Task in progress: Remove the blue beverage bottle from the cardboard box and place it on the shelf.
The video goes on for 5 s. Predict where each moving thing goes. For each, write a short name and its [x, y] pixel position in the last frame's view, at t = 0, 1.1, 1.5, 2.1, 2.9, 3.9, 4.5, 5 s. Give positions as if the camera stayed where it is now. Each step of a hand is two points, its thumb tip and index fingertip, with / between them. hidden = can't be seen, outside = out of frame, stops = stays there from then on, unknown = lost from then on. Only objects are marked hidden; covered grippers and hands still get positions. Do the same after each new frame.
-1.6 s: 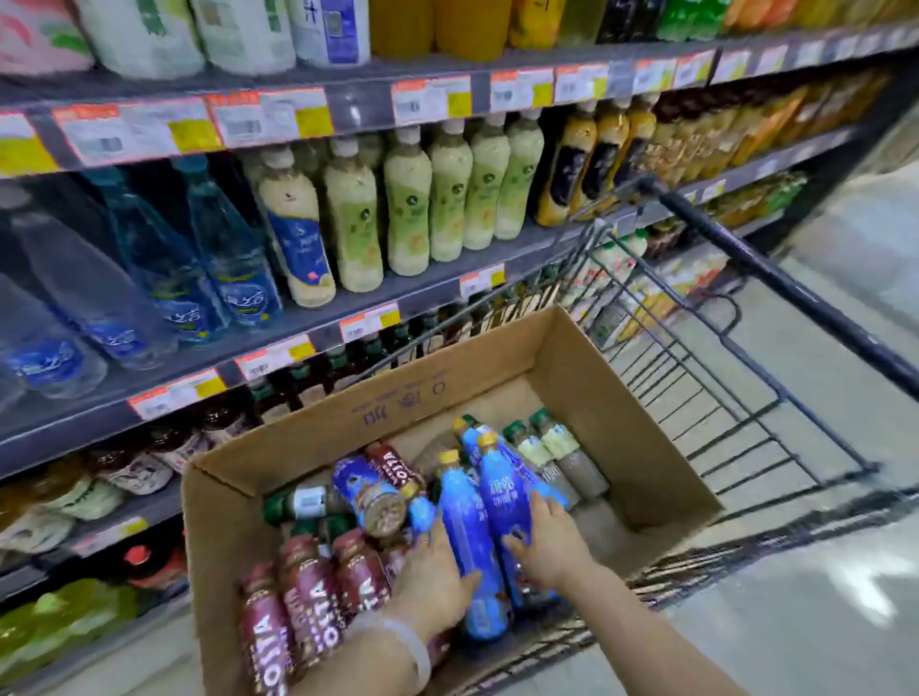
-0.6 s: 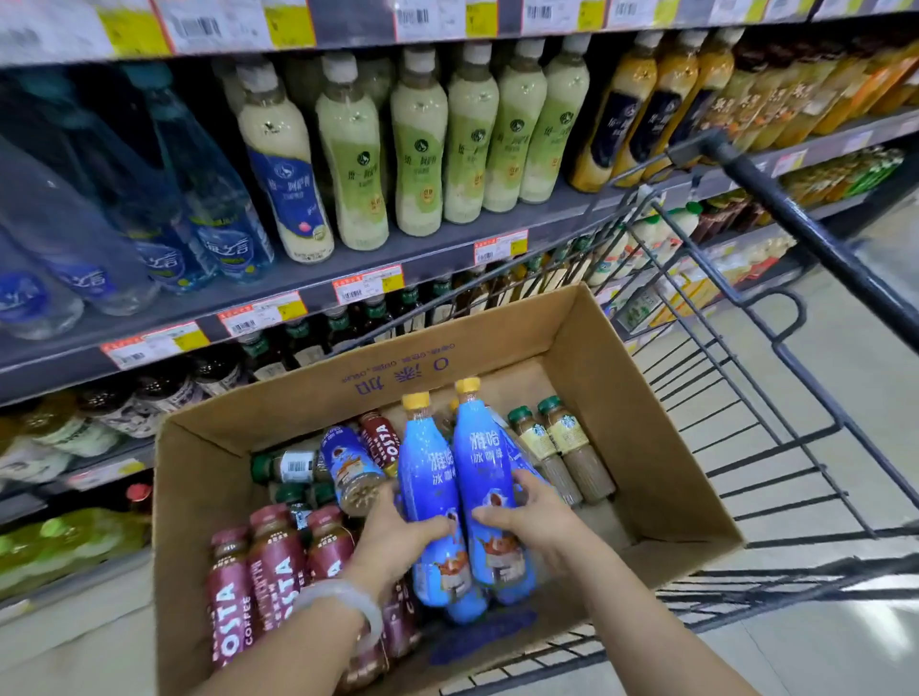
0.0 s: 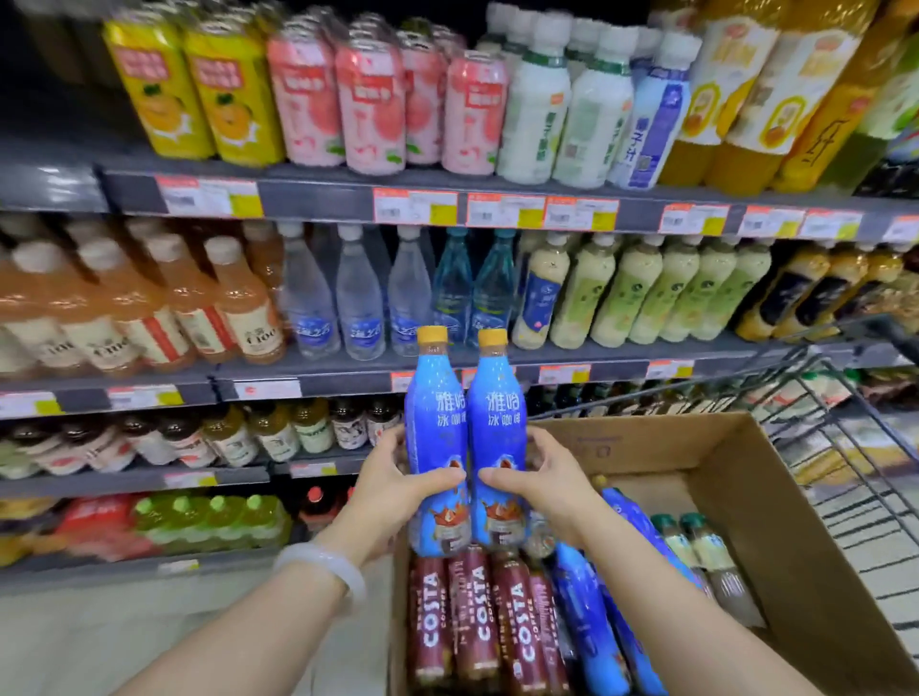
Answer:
blue iced coffee bottle: [435, 445] outside outside outside outside outside outside outside
blue iced coffee bottle: [497, 442] outside outside outside outside outside outside outside
left hand: [463, 479]/[433, 432] outside outside outside outside outside outside outside
right hand: [480, 476]/[498, 439] outside outside outside outside outside outside outside

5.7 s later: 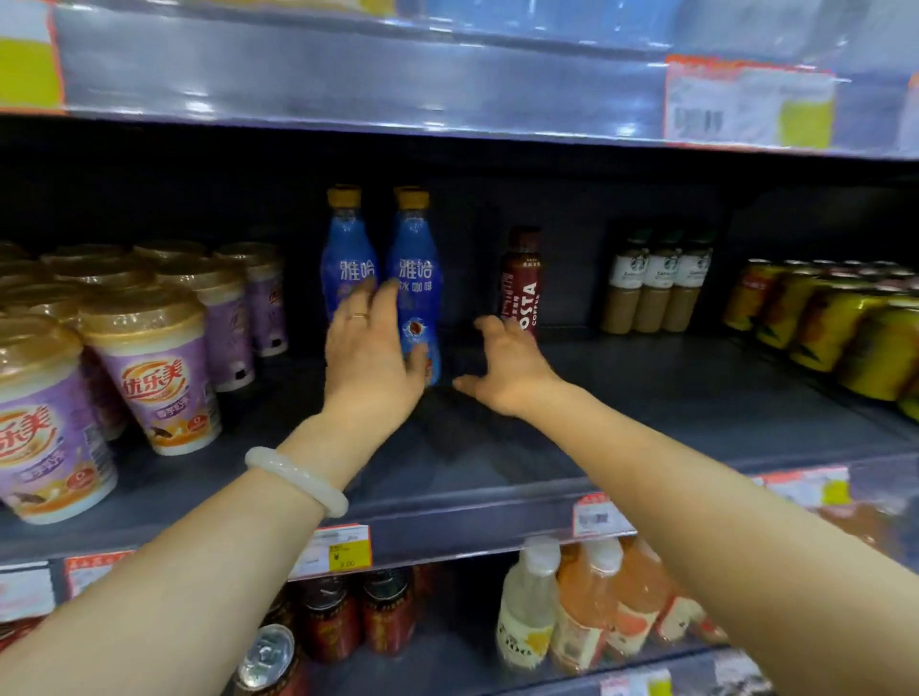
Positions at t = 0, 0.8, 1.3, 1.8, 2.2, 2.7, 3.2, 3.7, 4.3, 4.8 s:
left hand: [417, 343]/[385, 275] outside outside outside outside outside outside outside outside outside
right hand: [451, 379]/[475, 316] outside outside outside outside outside outside outside outside outside

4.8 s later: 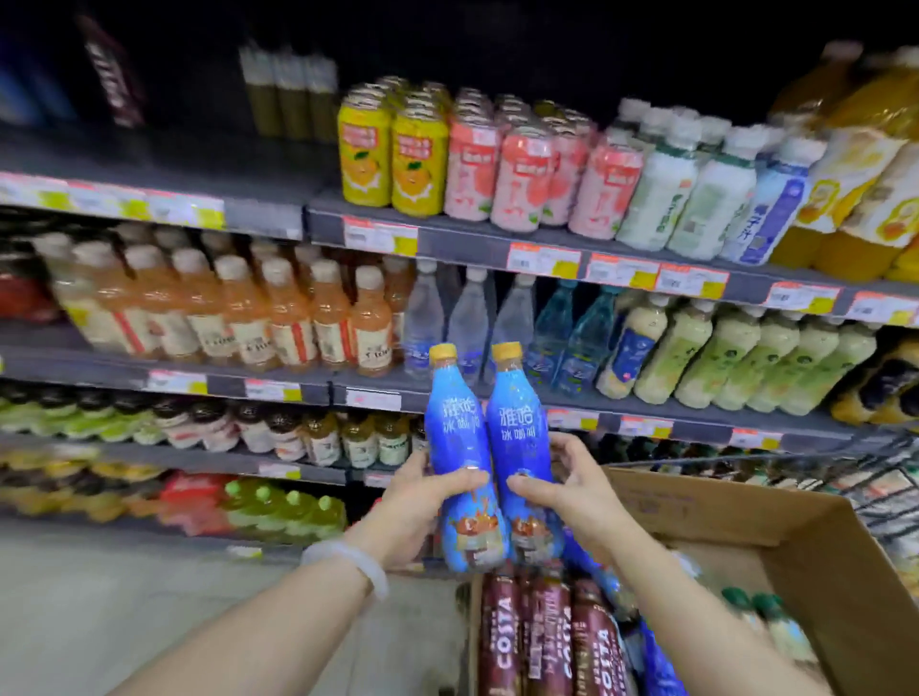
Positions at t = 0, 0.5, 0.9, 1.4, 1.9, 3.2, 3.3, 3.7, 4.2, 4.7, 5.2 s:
blue iced coffee bottle: [459, 456] outside outside outside outside outside outside outside outside outside outside
blue iced coffee bottle: [523, 452] [86, 424] outside outside outside outside outside outside outside stops
left hand: [493, 488]/[479, 461] [21, 472]/outside outside outside outside outside outside outside outside outside outside
right hand: [508, 488]/[530, 446] [84, 466]/[126, 404] outside outside outside outside outside outside outside outside outside

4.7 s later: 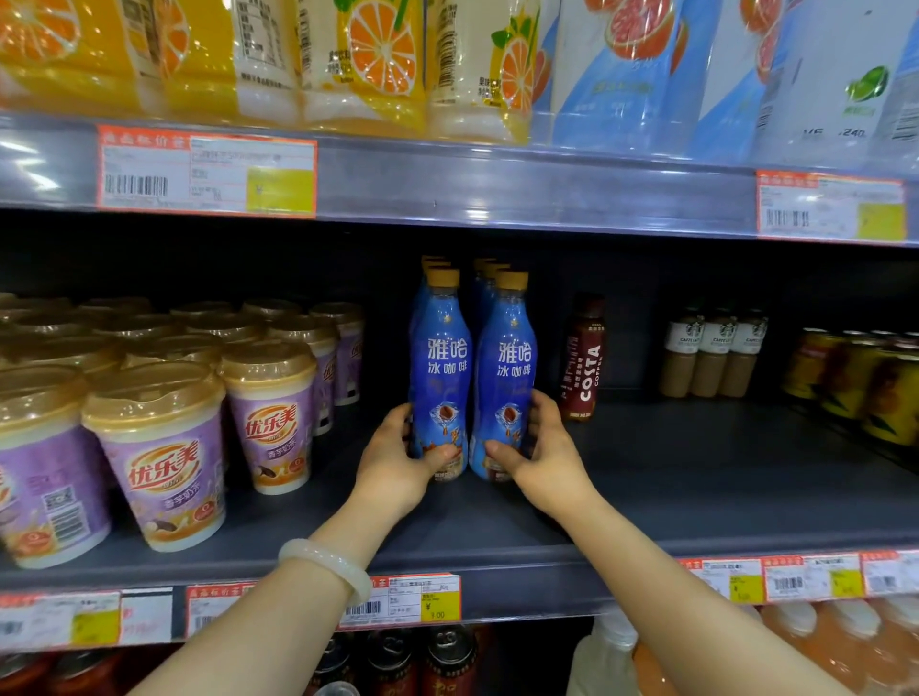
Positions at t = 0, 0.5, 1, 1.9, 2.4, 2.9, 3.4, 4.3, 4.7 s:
blue iced coffee bottle: [504, 376] [504, 373] [496, 349] stops
left hand: [455, 448]/[423, 401] [454, 446]/[420, 405] [566, 452]/[555, 372] outside outside outside outside outside outside
right hand: [484, 445]/[512, 387] [487, 444]/[514, 394] [571, 477]/[583, 404] unknown

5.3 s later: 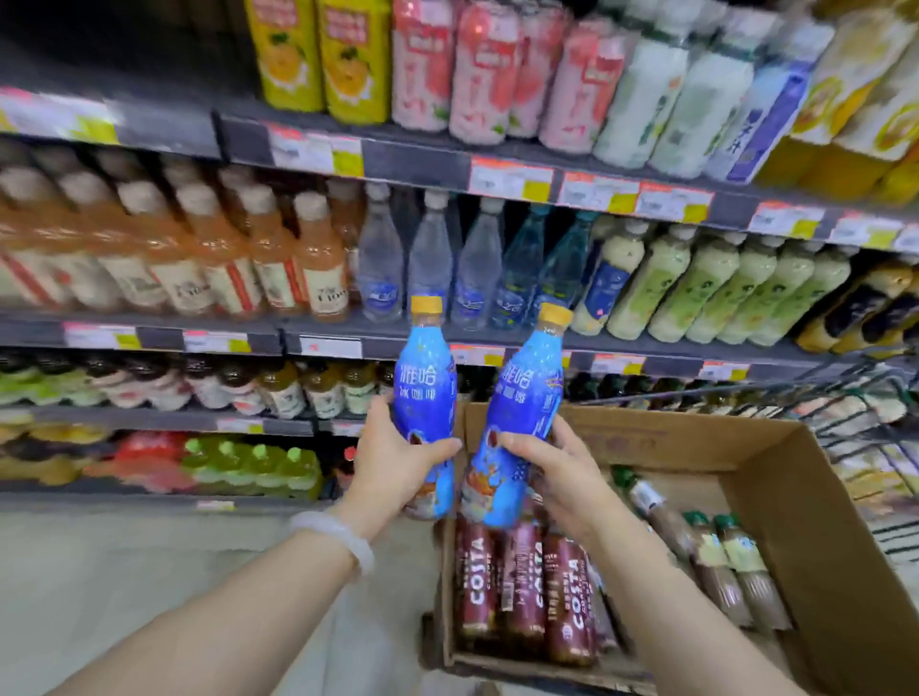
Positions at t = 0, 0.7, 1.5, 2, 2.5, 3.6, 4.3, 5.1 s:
blue iced coffee bottle: [425, 408] outside outside outside outside outside outside outside
blue iced coffee bottle: [518, 416] outside outside outside outside outside outside outside
left hand: [460, 445]/[410, 400] outside outside outside outside outside outside outside
right hand: [494, 445]/[502, 413] outside outside outside outside outside outside outside

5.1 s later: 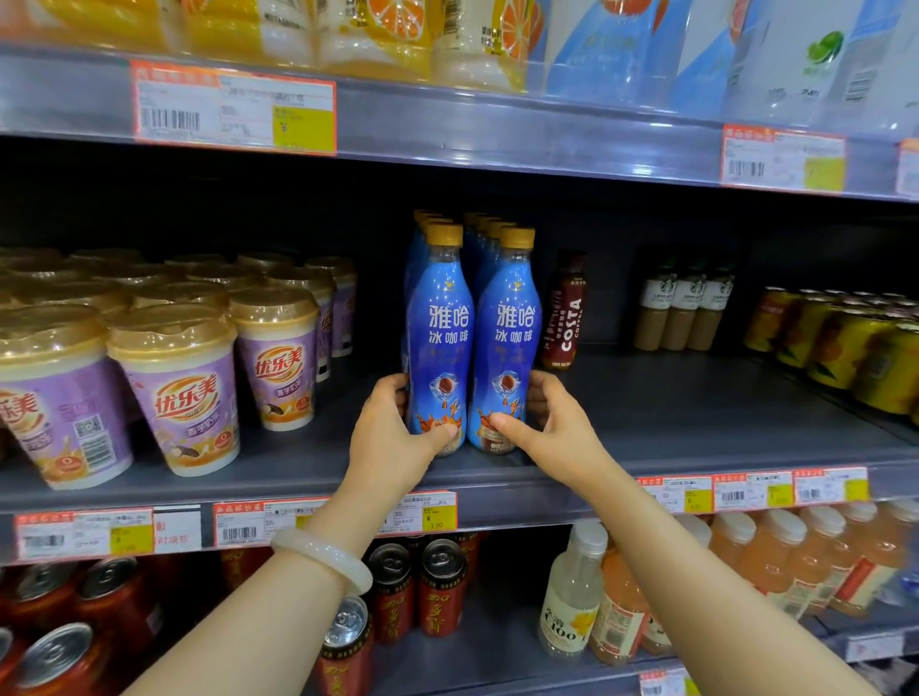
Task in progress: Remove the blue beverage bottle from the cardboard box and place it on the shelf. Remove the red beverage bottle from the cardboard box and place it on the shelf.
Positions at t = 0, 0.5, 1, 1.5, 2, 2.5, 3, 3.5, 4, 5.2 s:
left hand: [455, 427]/[414, 373] [465, 403]/[426, 354] outside/[851, 588] outside outside outside outside outside outside outside
right hand: [490, 416]/[512, 371] [544, 432]/[559, 374] outside/[870, 631] outside outside outside outside outside outside outside

